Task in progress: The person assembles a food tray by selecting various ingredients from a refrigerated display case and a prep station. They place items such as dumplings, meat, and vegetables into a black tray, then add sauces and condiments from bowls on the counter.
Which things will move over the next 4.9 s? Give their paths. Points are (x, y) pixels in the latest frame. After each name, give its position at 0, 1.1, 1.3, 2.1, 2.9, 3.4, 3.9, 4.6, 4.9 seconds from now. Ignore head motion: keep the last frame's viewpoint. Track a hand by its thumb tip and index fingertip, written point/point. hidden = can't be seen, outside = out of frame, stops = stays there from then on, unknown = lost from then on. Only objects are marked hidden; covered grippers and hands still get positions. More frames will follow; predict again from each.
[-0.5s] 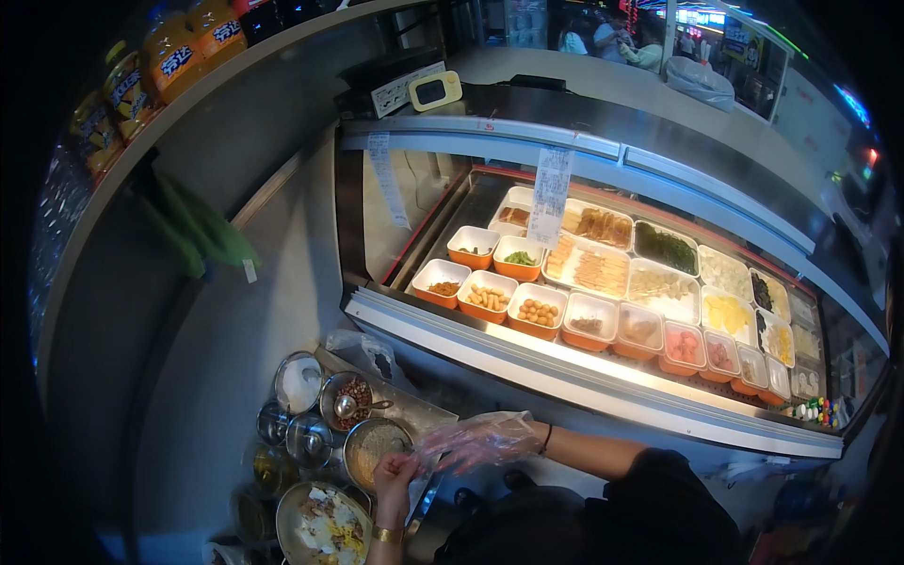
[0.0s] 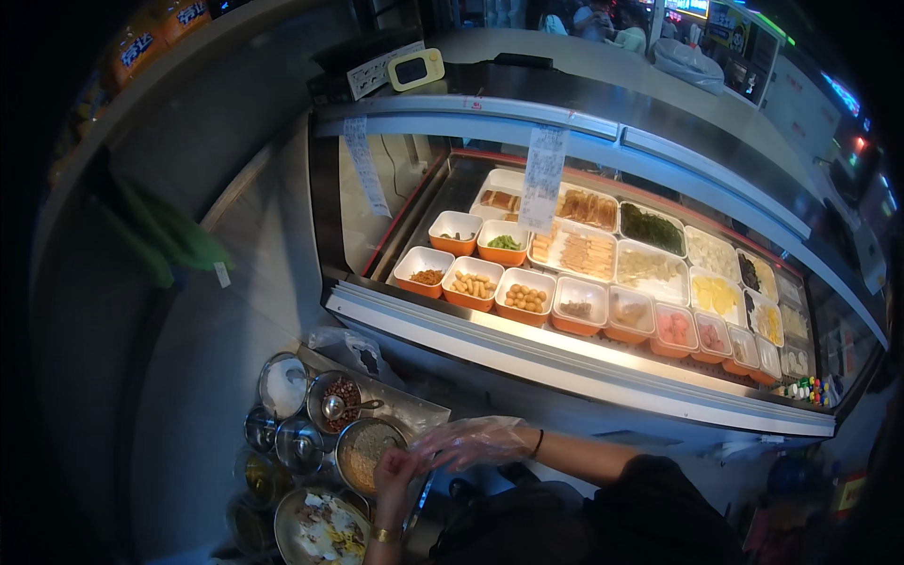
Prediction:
left hand: (415, 457)/(409, 459) (420, 470)/(414, 461) (412, 522)/(403, 514) outside outside outside outside outside outside
right hand: (475, 436)/(428, 442) (446, 444)/(427, 450) (401, 471)/(391, 471) (354, 507)/(355, 504) (300, 563)/(294, 558) (356, 528)/(358, 518) (340, 530)/(340, 523) (308, 548)/(304, 544) (351, 516)/(347, 509)

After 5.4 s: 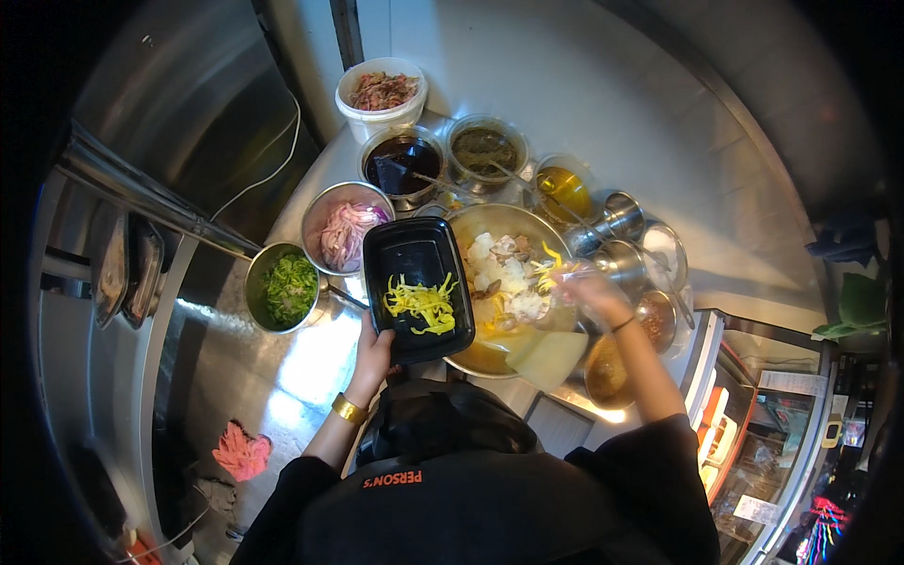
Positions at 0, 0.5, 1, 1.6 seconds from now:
black plastic tray: (418, 290) (420, 278) (387, 295) (454, 292)
bunch of yellow vegetable strips: (420, 302) (421, 295) (393, 313) (454, 309)
left hand: (389, 330)/(381, 304) (388, 321)/(384, 292) (362, 343)/(359, 317) (416, 330)/(410, 305)
right hand: (553, 277)/(552, 279) (560, 279)/(558, 271) (554, 299)/(554, 297) (535, 300)/(533, 289)

